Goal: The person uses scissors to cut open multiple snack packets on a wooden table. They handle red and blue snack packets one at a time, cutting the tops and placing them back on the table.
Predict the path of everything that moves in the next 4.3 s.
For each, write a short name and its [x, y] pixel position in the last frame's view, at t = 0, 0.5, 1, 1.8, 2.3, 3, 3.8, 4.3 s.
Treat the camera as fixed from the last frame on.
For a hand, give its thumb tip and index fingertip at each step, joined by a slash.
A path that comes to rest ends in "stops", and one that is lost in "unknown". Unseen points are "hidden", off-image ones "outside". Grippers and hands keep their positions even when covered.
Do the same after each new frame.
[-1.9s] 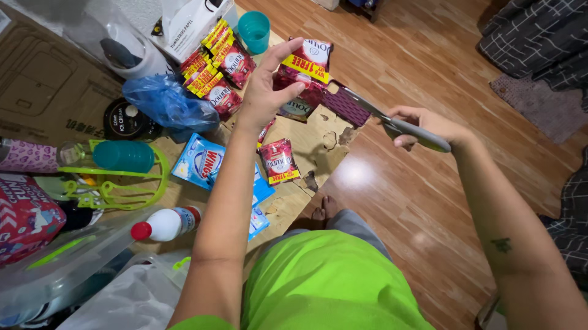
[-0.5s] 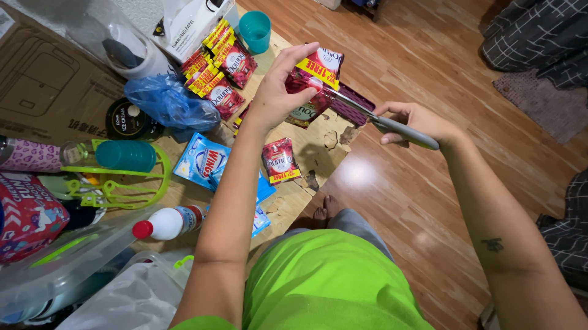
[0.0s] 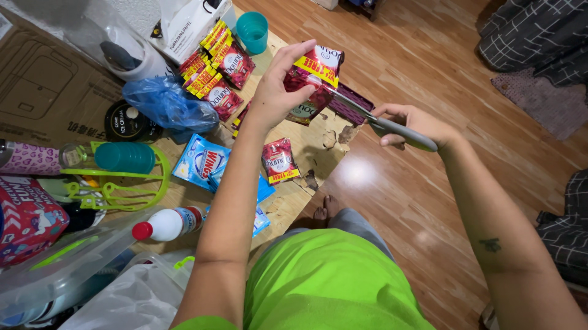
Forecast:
grey-handled scissors: [377, 121] [378, 121] [373, 121] [364, 121] [360, 122] [360, 124] [358, 129] [389, 100]
strip of red Downy sachets: [313, 78] [316, 80] [319, 83] [326, 91] [327, 93] [325, 94] [328, 95] [313, 82]
left hand: [314, 90]/[314, 44] [316, 92]/[316, 46] [317, 98]/[319, 51] [324, 106]/[326, 61] [326, 109]/[329, 64] [324, 116]/[324, 66] [324, 118]/[326, 70] [315, 107]/[312, 61]
right hand: [380, 145]/[369, 123] [380, 143]/[371, 122] [375, 143]/[367, 121] [366, 144]/[361, 122] [362, 143]/[357, 124] [360, 144]/[357, 127] [360, 148]/[356, 131] [381, 112]/[379, 98]

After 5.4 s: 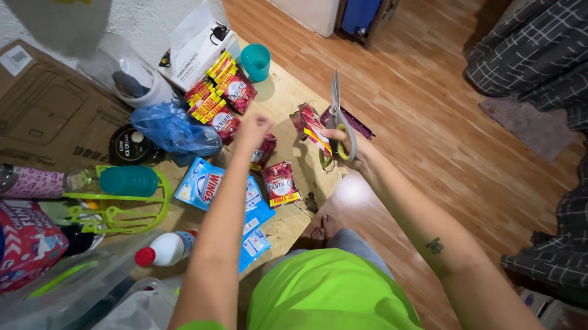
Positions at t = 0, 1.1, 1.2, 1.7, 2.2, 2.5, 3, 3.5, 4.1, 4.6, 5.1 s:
grey-handled scissors: [338, 117] [360, 102] [364, 100] [369, 102] [371, 141] [376, 139] [377, 137] [378, 138] [380, 141] [393, 141] [464, 155]
strip of red Downy sachets: [313, 128] [316, 130] [317, 131] [322, 120] [303, 117] [303, 117] [306, 116] [314, 117] [320, 115] [331, 118] [427, 115]
left hand: [284, 113]/[273, 111] [315, 125]/[314, 98] [317, 124]/[320, 103] [322, 119]/[323, 90] [303, 115]/[301, 83] [304, 116]/[301, 83] [306, 116]/[304, 82] [314, 118]/[315, 81] [320, 117]/[323, 79] [333, 113]/[330, 80] [428, 114]/[442, 75]
right hand: [321, 131]/[321, 134] [335, 124]/[351, 95] [340, 126]/[355, 98] [349, 124]/[359, 99] [370, 161]/[363, 144] [378, 159]/[371, 144] [378, 158]/[368, 140] [381, 160]/[372, 141] [383, 165]/[373, 143] [396, 163]/[388, 146] [459, 180]/[445, 156]

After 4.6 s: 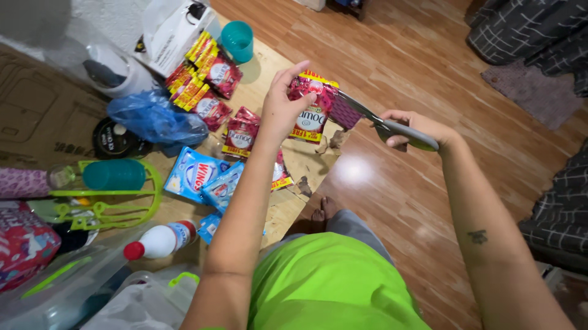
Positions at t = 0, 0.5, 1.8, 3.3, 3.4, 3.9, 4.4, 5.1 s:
grey-handled scissors: [381, 123] [455, 133] [489, 165] [447, 147] [445, 146] [442, 145] [436, 148] [429, 146]
strip of red Downy sachets: [312, 105] [412, 94] [470, 98] [408, 105] [402, 105] [400, 114] [402, 126] [392, 121]
left hand: [314, 98]/[308, 64] [413, 93]/[426, 49] [466, 101]/[495, 59] [412, 96]/[430, 70] [406, 94]/[424, 72] [405, 105]/[424, 76] [408, 119]/[426, 89] [395, 115]/[412, 84]
right hand: [386, 145]/[376, 128] [450, 159]/[436, 134] [479, 189]/[480, 162] [440, 166]/[440, 146] [439, 167]/[440, 147] [435, 166]/[433, 147] [428, 166]/[429, 149] [425, 167]/[425, 149]

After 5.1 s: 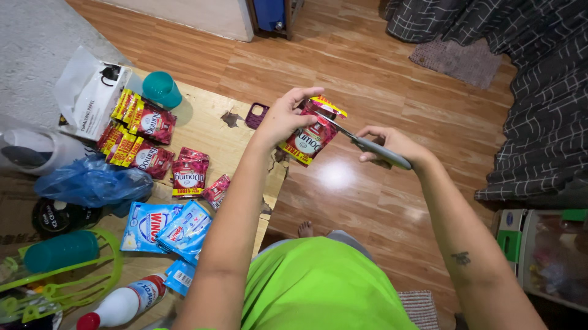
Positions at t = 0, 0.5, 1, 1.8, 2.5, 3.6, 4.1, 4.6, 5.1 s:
grey-handled scissors: [358, 140] [363, 113] [323, 98] [327, 91] [337, 107] [352, 131] stops
strip of red Downy sachets: [315, 127] [303, 118] [297, 114] [303, 119] [304, 100] [281, 99] [289, 103] stops
single red Downy sachet: hidden hidden [269, 145] [186, 176] stops
left hand: [316, 122]/[321, 90] [301, 116]/[302, 87] [265, 132]/[260, 111] [235, 119]/[229, 116] [303, 102]/[299, 75] [282, 116]/[281, 69] [289, 120]/[292, 73] [293, 120]/[296, 74] [295, 121]/[297, 67]
right hand: [360, 161]/[357, 143] [357, 119]/[350, 111] [306, 111]/[312, 98] [310, 113]/[320, 91] [326, 128]/[335, 99] [359, 151]/[348, 134] stops

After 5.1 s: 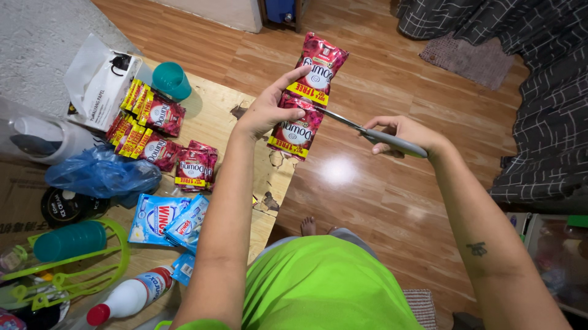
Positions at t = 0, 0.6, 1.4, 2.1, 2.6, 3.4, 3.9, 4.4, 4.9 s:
grey-handled scissors: [367, 132] [363, 133] [359, 135] [355, 137] [367, 107] [283, 95] [252, 118] [242, 121] [252, 125]
strip of red Downy sachets: [308, 96] [313, 100] [324, 108] [326, 115] [306, 114] [249, 144] [221, 146] [215, 146] [156, 161]
left hand: [310, 117]/[314, 61] [317, 121]/[320, 65] [320, 129]/[328, 82] [323, 134]/[332, 87] [310, 123]/[309, 85] [257, 143]/[252, 115] [213, 127]/[203, 108] [231, 137]/[207, 131] [176, 142]/[154, 119]
right hand: [372, 154]/[363, 134] [368, 155]/[360, 134] [363, 156]/[356, 135] [357, 159]/[352, 140] [355, 122]/[360, 99] [267, 121]/[275, 92] [243, 139]/[244, 111] [232, 142]/[240, 117] [246, 143]/[253, 120]

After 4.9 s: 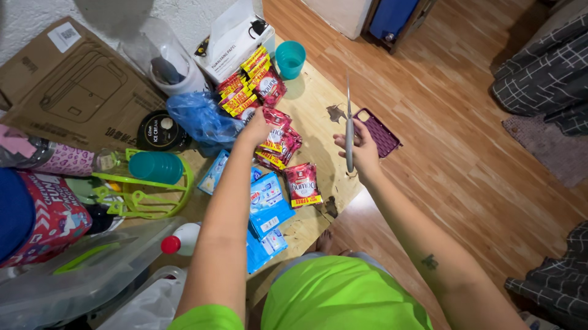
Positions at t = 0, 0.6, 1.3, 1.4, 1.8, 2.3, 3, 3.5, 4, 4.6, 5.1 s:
grey-handled scissors: [349, 126] [356, 137] [351, 161] [352, 160] [349, 156] [343, 156] [358, 148] [351, 146] [345, 135] [359, 143] [354, 145]
strip of red Downy sachets: [274, 128] [283, 142] [273, 145] stops
folded stack of red Downy sachets: [302, 185] [302, 185] [316, 190] [317, 187] [331, 166] [334, 167] [349, 161] [342, 161] [332, 155] [347, 160] [341, 164]
left hand: [284, 116]/[272, 86] [303, 140]/[287, 113] [323, 179]/[312, 159] [324, 173]/[312, 152] [335, 154]/[322, 137] [332, 138]/[327, 135] [345, 155]/[340, 147] [339, 144]/[332, 141] [324, 124]/[314, 124] [335, 140]/[336, 131] [328, 124]/[330, 132]
right hand: [338, 141]/[350, 122] [347, 149]/[356, 131] [342, 171]/[347, 155] [344, 171]/[349, 155] [340, 166]/[347, 151] [331, 174]/[338, 151] [340, 167]/[360, 145] [336, 168]/[353, 145] [331, 160]/[346, 133] [346, 162]/[353, 145] [346, 166]/[343, 145]

